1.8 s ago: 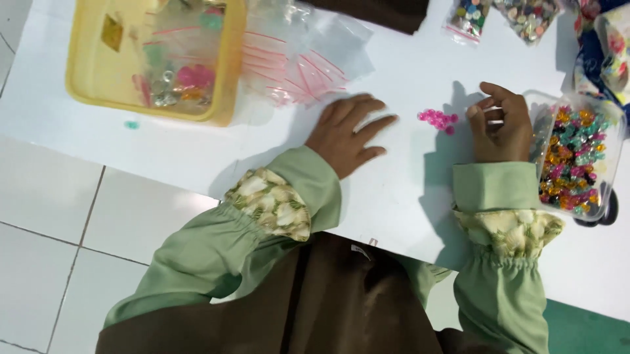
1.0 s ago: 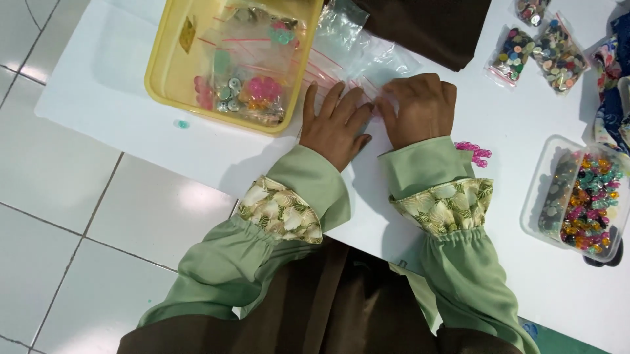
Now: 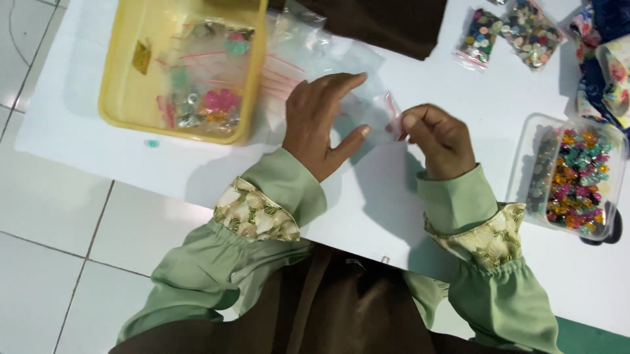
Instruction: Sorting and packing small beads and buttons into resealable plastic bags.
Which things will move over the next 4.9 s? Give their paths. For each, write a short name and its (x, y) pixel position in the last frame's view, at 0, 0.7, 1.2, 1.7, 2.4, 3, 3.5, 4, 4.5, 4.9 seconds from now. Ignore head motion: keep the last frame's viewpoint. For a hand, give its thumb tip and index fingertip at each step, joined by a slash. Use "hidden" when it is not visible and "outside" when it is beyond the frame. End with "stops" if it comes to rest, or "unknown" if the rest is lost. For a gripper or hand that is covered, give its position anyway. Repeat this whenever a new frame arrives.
small clear zip bag with red seal: (382, 116) (448, 137) (452, 135) (453, 140) (462, 127) (464, 123) (451, 134) (443, 141) (442, 136) (442, 135)
left hand: (368, 124)/(365, 79) (448, 132)/(434, 139) (453, 143)/(442, 138) (449, 140)/(447, 134) (458, 133)/(458, 127) (453, 127)/(450, 131) (469, 164)/(479, 106) (452, 161)/(466, 124) (451, 147)/(462, 126) (450, 132)/(460, 122)
right hand: (407, 118)/(398, 127) (467, 140)/(452, 143) (459, 137)/(457, 133) (454, 146)/(452, 137) (478, 139)/(470, 136) (474, 145)/(471, 129) (463, 154)/(450, 149) (457, 158)/(445, 159) (439, 163)/(434, 140) (426, 165)/(430, 142)

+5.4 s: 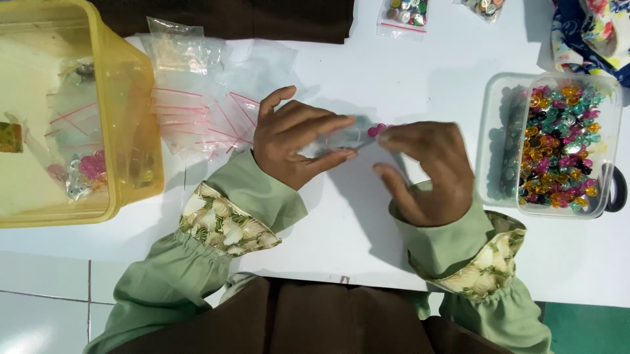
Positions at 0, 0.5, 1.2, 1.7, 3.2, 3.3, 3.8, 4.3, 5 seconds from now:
small clear zip bag with red seal: (340, 139) (341, 138) (348, 152) stops
bunch of pink buttons: (378, 131) (389, 132) (384, 131) (384, 131) (384, 131) (384, 131) (377, 133) (388, 132) (327, 157)
left hand: (355, 149)/(349, 118) (361, 161)/(354, 117) (368, 172)/(366, 131) stops
right hand: (373, 169)/(382, 142) (405, 142)/(403, 118) (405, 135)/(396, 130) (389, 139)/(400, 109) (400, 130)/(395, 113) (387, 136)/(387, 113) (385, 136)/(375, 117) (393, 133)/(385, 112) (390, 145)/(379, 129)

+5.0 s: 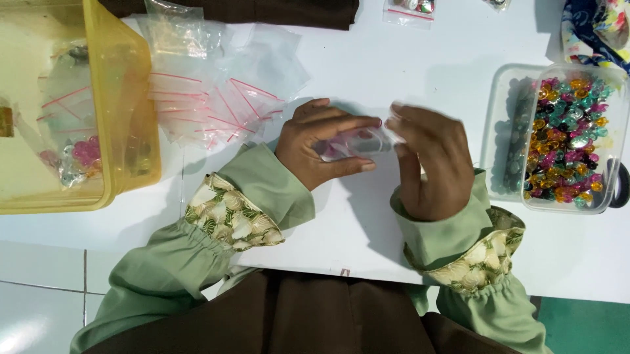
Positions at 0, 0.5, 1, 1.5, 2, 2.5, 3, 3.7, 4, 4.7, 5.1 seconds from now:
small clear zip bag with red seal: (352, 144) (347, 135) (353, 147) (351, 150) (362, 137) (361, 139) (373, 141) (375, 141) (388, 148) (386, 140) (372, 149)
bunch of pink buttons: (335, 149) (327, 144) (331, 149) (332, 145) (346, 145) (348, 143) (353, 149) (361, 157) (364, 163) (365, 139) (360, 158)
left hand: (375, 166)/(374, 120) (371, 160)/(368, 111) (373, 169)/(375, 123) (375, 169)/(376, 122) (375, 166)/(373, 127) (372, 162)/(364, 139) (356, 137)/(359, 135) (369, 152)/(367, 138) (370, 151)/(369, 147) (374, 155)/(375, 121) (382, 179)/(386, 122)
right hand: (399, 139)/(389, 121) (378, 138)/(376, 139) (383, 147)/(384, 152) (362, 163)/(369, 152) (409, 135)/(406, 132) (406, 138)/(412, 135) (385, 148)/(395, 132) (405, 145)/(400, 143) (399, 150)/(402, 138) (411, 143)/(406, 137) (395, 151)/(392, 138)

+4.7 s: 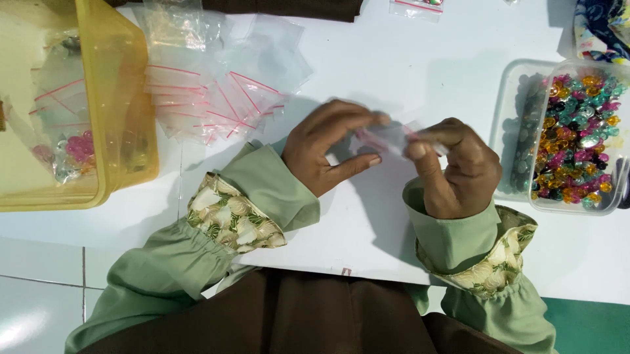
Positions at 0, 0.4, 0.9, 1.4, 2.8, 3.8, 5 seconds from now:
small clear zip bag with red seal: (392, 140) (378, 149) (360, 147) (354, 140) (16, 143) hidden hidden
bunch of pink buttons: (372, 140) (367, 160) (365, 156) (346, 162) (15, 134) hidden hidden
left hand: (379, 155)/(382, 121) (388, 180)/(393, 121) (370, 144)/(391, 129) (352, 143)/(366, 124) (48, 172)/(59, 168) (329, 169)/(340, 100) (517, 159)/(545, 146)
right hand: (418, 143)/(413, 137) (401, 151)/(398, 138) (375, 149)/(389, 127) (367, 143)/(370, 136) (119, 125)/(61, 124) (538, 182)/(540, 164) (598, 182)/(601, 168)

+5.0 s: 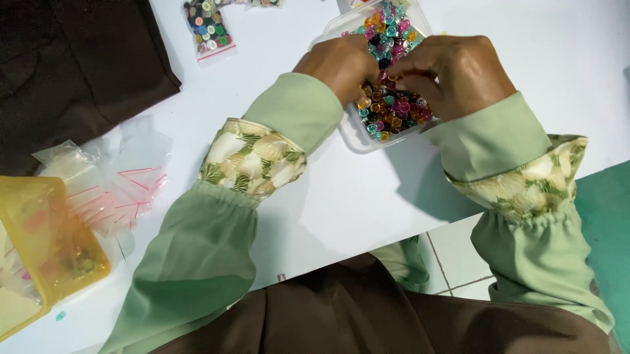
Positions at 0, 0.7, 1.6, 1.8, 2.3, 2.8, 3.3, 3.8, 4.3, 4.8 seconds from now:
small bunch of orange buttons: hidden hidden hidden hidden (243, 132) (187, 148) stops
orange button: hidden hidden hidden hidden hidden (284, 117) (241, 138) (241, 138) (241, 138) (228, 141)
left hand: (359, 100)/(374, 76) (371, 76)/(386, 68) (376, 95)/(383, 92) (371, 95)/(379, 87) (251, 130)/(254, 124) (257, 160)/(229, 113) (245, 161)/(212, 109) (237, 149)/(208, 110) (229, 147)/(208, 117) (217, 148)/(202, 112)
right hand: (397, 85)/(387, 74) (394, 103)/(384, 93) (391, 89)/(390, 85) (386, 90)/(391, 84) (383, 91)/(377, 79) (276, 125)/(266, 114) (243, 125)/(221, 113) (239, 124)/(224, 120) (248, 118)/(237, 114) (226, 133)/(211, 138)

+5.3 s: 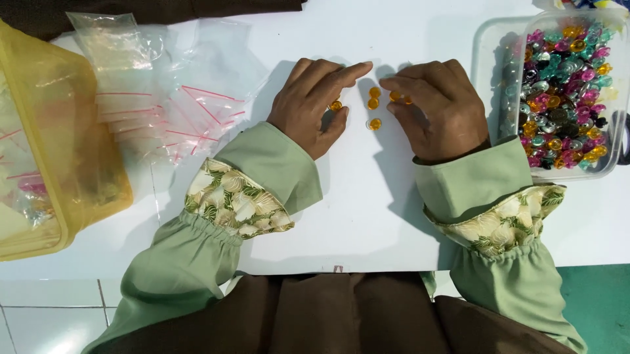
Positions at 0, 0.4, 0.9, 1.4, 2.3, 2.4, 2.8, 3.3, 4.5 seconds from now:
small bunch of orange buttons: (335, 105) (335, 105) (335, 105) (334, 100) (346, 97) (348, 98) (351, 102) (352, 100) (342, 96)
left hand: (339, 106)/(367, 66) (335, 99)/(367, 73) (328, 103)/(354, 71) (338, 102)/(351, 89) (350, 104)/(353, 82) (351, 104)/(353, 83) (356, 111)/(360, 84) (354, 108)/(361, 82) (357, 100)/(361, 73)
right hand: (393, 96)/(387, 81) (399, 90)/(397, 79) (403, 90)/(396, 80) (416, 90)/(412, 74) (407, 99)/(398, 83) (403, 100)/(396, 84) (396, 104)/(396, 83) (380, 120)/(380, 110) (396, 94)/(388, 83)

